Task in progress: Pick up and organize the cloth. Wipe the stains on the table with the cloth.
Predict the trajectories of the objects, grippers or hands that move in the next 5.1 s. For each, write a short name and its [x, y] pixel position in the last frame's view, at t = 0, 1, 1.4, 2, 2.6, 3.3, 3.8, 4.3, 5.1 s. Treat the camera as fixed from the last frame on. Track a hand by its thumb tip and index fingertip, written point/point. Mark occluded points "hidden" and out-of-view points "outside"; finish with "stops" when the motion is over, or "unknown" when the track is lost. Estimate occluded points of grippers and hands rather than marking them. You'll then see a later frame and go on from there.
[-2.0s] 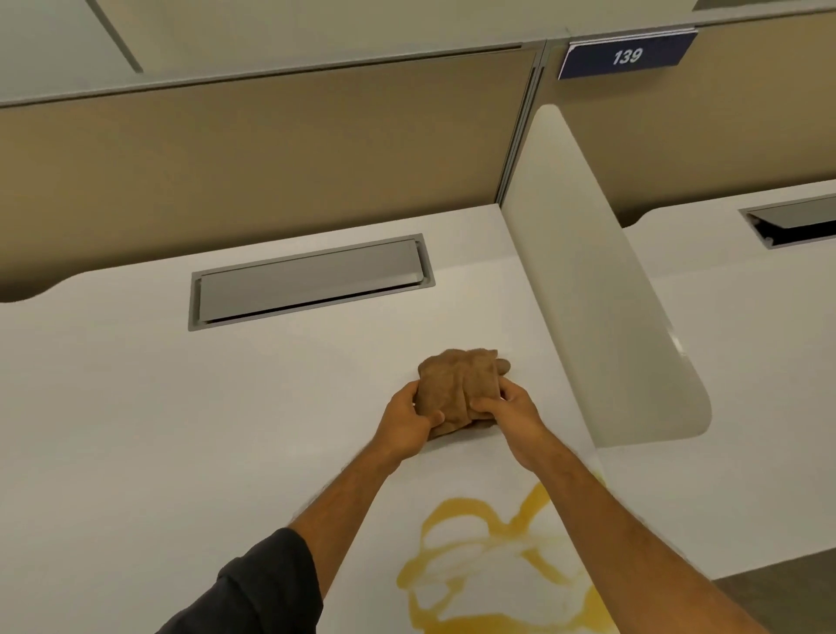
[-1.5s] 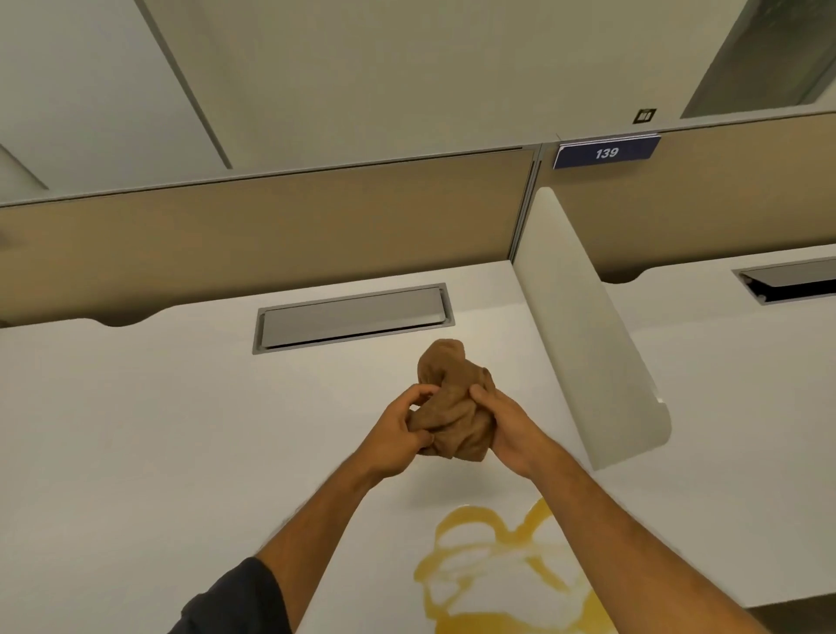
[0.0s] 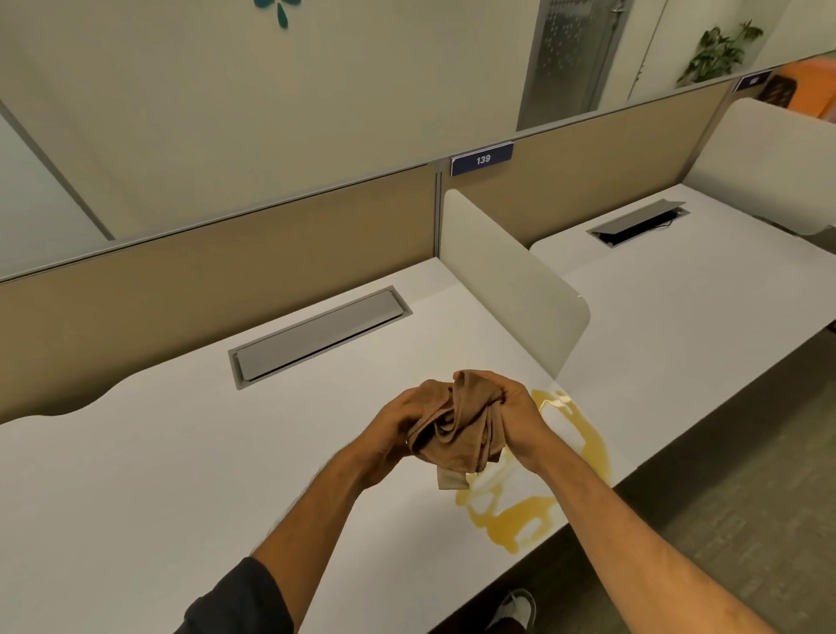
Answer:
brown cloth: [457, 422] [456, 433] [463, 442] [474, 456] [491, 462] [539, 526] [542, 496] [507, 527] [499, 560]
left hand: [436, 398]/[447, 392] [438, 452]/[440, 399] [439, 457]/[439, 406] [467, 447]/[461, 431] [471, 467]/[461, 446] [463, 520]/[440, 474] [464, 524]/[444, 478] [461, 524]/[441, 478] [456, 523]/[441, 479]
right hand: [475, 398]/[459, 379] [465, 426]/[480, 398] [459, 456]/[442, 447] [476, 447]/[483, 420] [483, 473]/[484, 448] [532, 535]/[539, 510] [528, 524]/[542, 489] [497, 563]/[504, 513] [507, 587]/[507, 543]

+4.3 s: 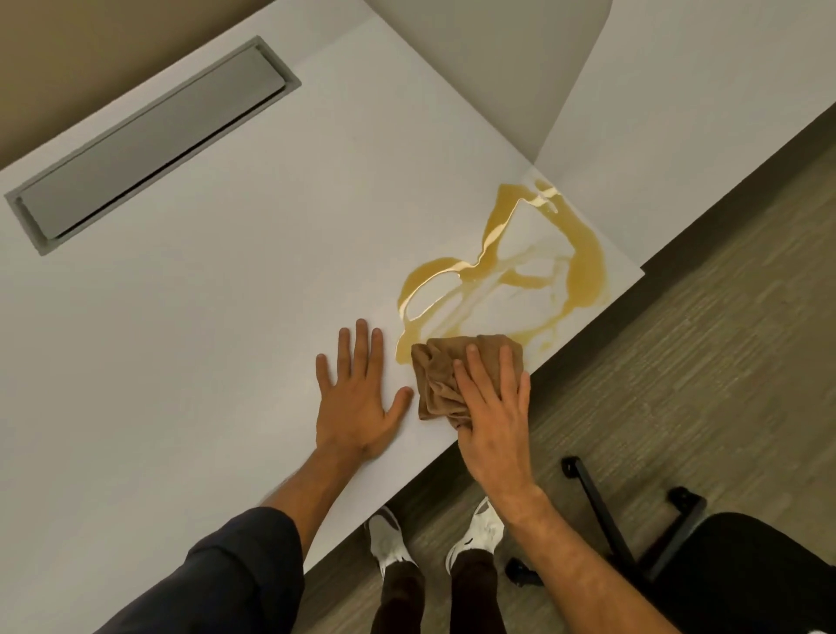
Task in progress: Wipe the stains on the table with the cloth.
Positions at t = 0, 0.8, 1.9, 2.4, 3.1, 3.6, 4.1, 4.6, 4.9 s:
brown cloth: [466, 379] [452, 433] [417, 351] [450, 416] [422, 333] [403, 303] [414, 316] [471, 380] [508, 362]
left hand: [406, 382]/[373, 331] [400, 382]/[373, 332] [401, 378]/[379, 331] [397, 380]/[369, 332] [396, 379]/[376, 331] [403, 380]/[376, 333] [388, 381]/[373, 331] stops
right hand: [455, 418]/[461, 361] [467, 455]/[464, 407] [403, 380]/[399, 331] [440, 470]/[435, 408] [411, 356]/[424, 304] [397, 320]/[393, 277] [407, 338]/[403, 300] [464, 420]/[466, 371] [505, 382]/[518, 353]

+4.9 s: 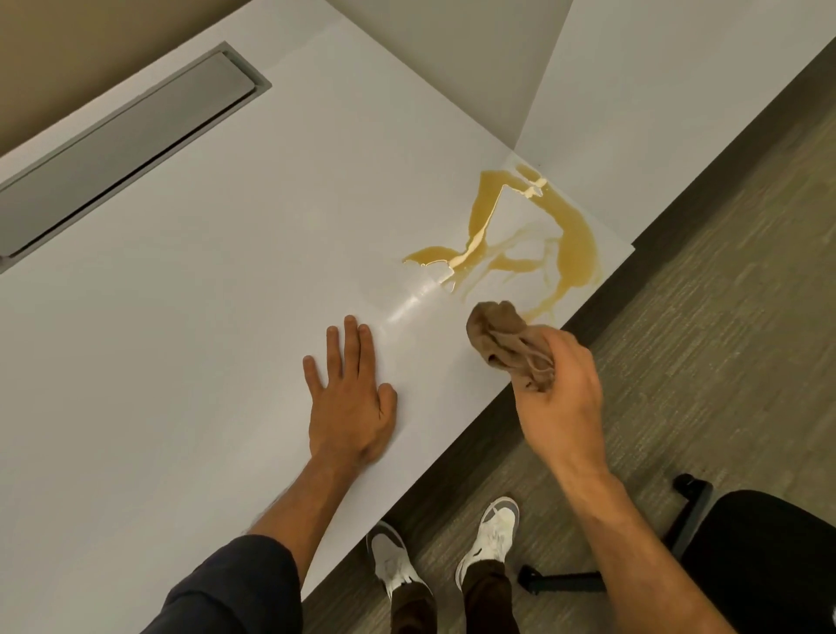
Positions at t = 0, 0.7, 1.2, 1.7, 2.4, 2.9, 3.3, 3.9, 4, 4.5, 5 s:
brown cloth: [509, 344] [457, 385] [432, 268] [433, 267] [480, 352] [506, 312] [489, 264] [416, 316] [420, 329] [478, 320] [422, 238]
left hand: [385, 380]/[359, 326] [386, 380]/[360, 327] [385, 382]/[358, 328] [388, 381]/[359, 328] [386, 383]/[359, 329] [404, 379]/[363, 330] stops
right hand: [508, 365]/[518, 334] [459, 406]/[449, 350] [404, 312]/[413, 244] [395, 280]/[404, 242] [452, 377]/[453, 330] [474, 309]/[497, 271] [454, 249]/[466, 224] [379, 338]/[373, 297] [383, 363]/[375, 317] [446, 308]/[457, 276] [386, 238]/[384, 215]

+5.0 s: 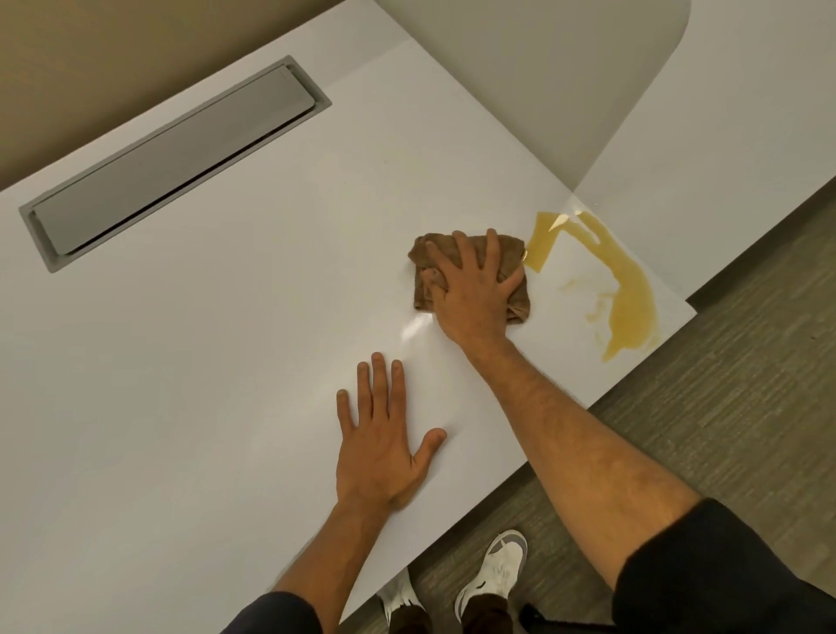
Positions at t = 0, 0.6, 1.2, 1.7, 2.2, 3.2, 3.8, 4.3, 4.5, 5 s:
brown cloth: [469, 277] [488, 395] [554, 393] [607, 356] [604, 333] [538, 325] [643, 317] [637, 306] [639, 290] [595, 346]
left hand: [439, 424]/[391, 364] [438, 430]/[391, 364] [488, 349]/[450, 289] stops
right hand: [432, 274]/[432, 248] [440, 428]/[441, 376] [516, 409]/[533, 360] [603, 348]/[619, 321] [547, 334]/[586, 291] [499, 335]/[492, 323] [626, 315]/[648, 286] [584, 305]/[628, 275] [590, 287]/[623, 260] [562, 343]/[566, 322]

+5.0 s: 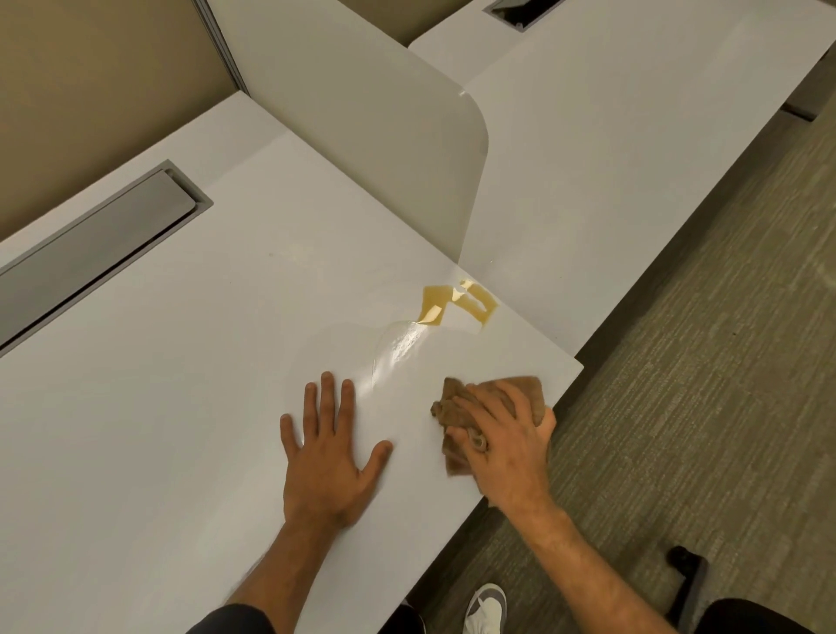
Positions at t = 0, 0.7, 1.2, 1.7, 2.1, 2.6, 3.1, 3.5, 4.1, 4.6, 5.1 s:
brown cloth: [489, 421] [502, 339] [479, 306] [437, 384] [482, 403] [442, 312] [395, 383] [463, 415] [483, 350] [382, 339] [362, 482]
left hand: [385, 438]/[344, 381] [384, 437]/[343, 383] [385, 437]/[340, 381] [387, 438]/[344, 382] [387, 437]/[343, 381] [386, 437]/[342, 381] [384, 441]/[331, 381] [376, 441]/[323, 383] [320, 475]/[278, 421] [312, 475]/[263, 419] [300, 480]/[256, 421]
right hand: [456, 424]/[460, 399] [470, 325]/[491, 304] [449, 299]/[455, 275] [394, 412]/[404, 370] [470, 384]/[475, 352] [396, 306]/[419, 279] [354, 404]/[359, 371] [426, 430]/[440, 384] [449, 345]/[472, 320] [344, 341]/[356, 315] [333, 545]/[322, 497]

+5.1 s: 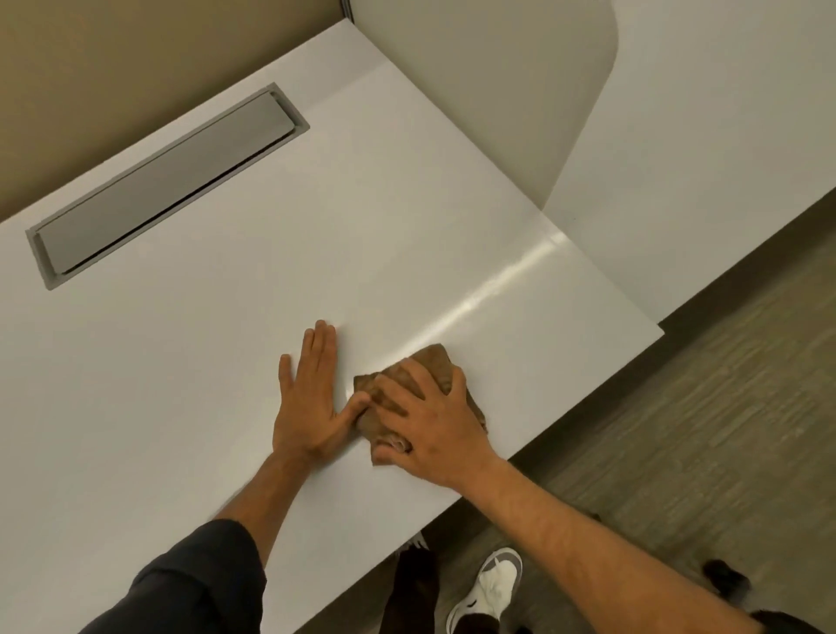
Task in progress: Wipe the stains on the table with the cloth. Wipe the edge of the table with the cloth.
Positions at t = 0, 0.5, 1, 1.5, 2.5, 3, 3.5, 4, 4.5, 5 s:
brown cloth: [417, 404] [576, 345] [686, 474] [563, 524] [551, 461] [535, 456] [553, 446] [583, 410] [573, 450] [598, 428]
left hand: [364, 386]/[328, 330] [375, 389]/[337, 330] [421, 411]/[400, 340] [550, 442]/[559, 378] [537, 427]/[554, 377] [538, 427]/[552, 376] [538, 428]/[552, 377] [544, 430]/[567, 385] [529, 423]/[559, 380] [541, 429]/[557, 379]
right hand: [384, 452]/[378, 410] [544, 350]/[551, 319] [740, 464]/[714, 433] [608, 522]/[585, 495] [551, 454]/[569, 437] [555, 443]/[555, 418] [564, 436]/[564, 410] [592, 403]/[600, 381] [573, 435]/[598, 419] [593, 416]/[615, 399]

